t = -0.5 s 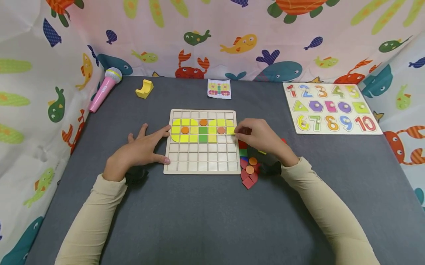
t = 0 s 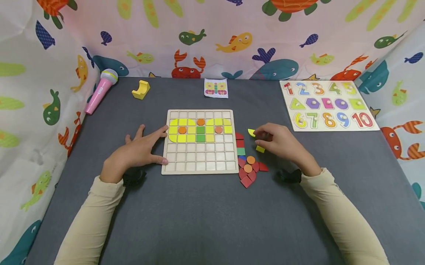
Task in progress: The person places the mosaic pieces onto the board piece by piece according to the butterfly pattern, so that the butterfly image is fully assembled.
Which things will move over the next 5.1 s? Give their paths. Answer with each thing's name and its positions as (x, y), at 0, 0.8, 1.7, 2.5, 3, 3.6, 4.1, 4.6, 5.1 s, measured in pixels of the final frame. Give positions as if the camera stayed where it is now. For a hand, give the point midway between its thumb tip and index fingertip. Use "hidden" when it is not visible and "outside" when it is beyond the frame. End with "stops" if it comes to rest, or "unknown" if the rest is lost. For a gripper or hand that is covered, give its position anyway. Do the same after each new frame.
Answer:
yellow square tile: (260, 149) (261, 147) (238, 135) (218, 139) stops
right hand: (256, 139) (261, 147) (241, 134) (220, 137) (219, 136) (224, 139) (240, 131) (252, 130) (254, 133)

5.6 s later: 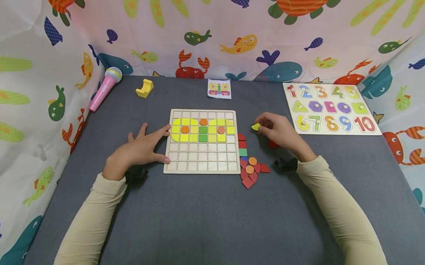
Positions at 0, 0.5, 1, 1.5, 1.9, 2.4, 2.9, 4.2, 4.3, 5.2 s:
yellow quarter-circle tile: (256, 127) (242, 132) (231, 138) stops
red quarter-circle tile: (242, 137) (242, 137) (242, 137) (242, 137) (242, 137) (242, 137) (242, 137) (242, 139) (242, 138) (203, 131)
right hand: (258, 126) (244, 131) (234, 136) (232, 138) (232, 138) (234, 136) (246, 135) (242, 140) (243, 139) (205, 131)

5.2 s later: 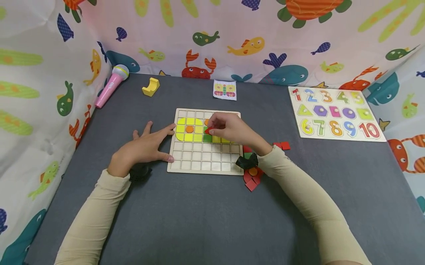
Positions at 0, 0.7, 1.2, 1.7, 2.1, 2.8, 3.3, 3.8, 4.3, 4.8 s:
red quarter-circle tile: (208, 131) (181, 143) (178, 146) stops
red square tile: (247, 149) (247, 149) (247, 149) (247, 149) (247, 149) (247, 149) (247, 149) (247, 148) (247, 148) (239, 138)
right hand: (211, 131) (183, 142) (180, 144) (180, 146) (182, 147) (214, 140) (241, 140) (247, 147) (249, 147) (240, 137)

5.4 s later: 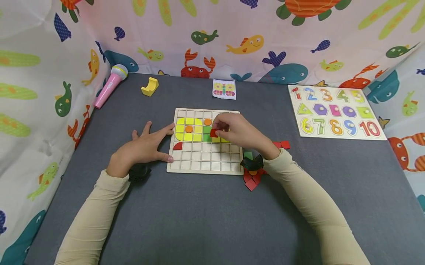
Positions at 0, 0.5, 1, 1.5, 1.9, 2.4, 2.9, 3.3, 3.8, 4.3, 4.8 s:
red square tile: (214, 133) (194, 140) (186, 146) stops
right hand: (216, 132) (197, 139) (189, 144) (189, 145) (188, 145) (195, 144) (227, 140) (247, 146) (261, 144) (277, 143) (273, 139)

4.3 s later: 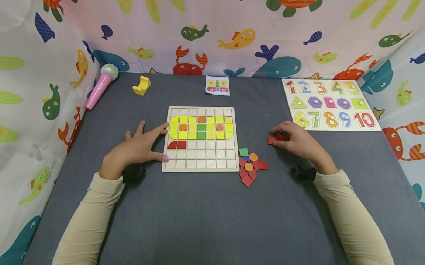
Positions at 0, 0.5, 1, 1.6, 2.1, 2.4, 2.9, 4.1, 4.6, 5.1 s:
red square tile: (272, 141) (267, 135) (239, 129) (207, 135) (192, 143) stops
right hand: (272, 139) (268, 134) (242, 129) (210, 133) (194, 141) (193, 143) (192, 146) (239, 144) (245, 152) (246, 150)

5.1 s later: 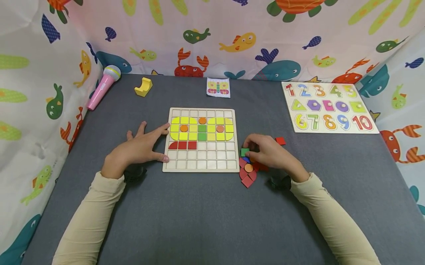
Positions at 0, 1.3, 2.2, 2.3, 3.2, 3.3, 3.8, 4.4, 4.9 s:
green square tile: (244, 152) (202, 143) stops
right hand: (246, 151) (206, 142) (203, 147) (205, 147) (240, 139) (245, 139) (271, 137) (280, 141) (283, 138)

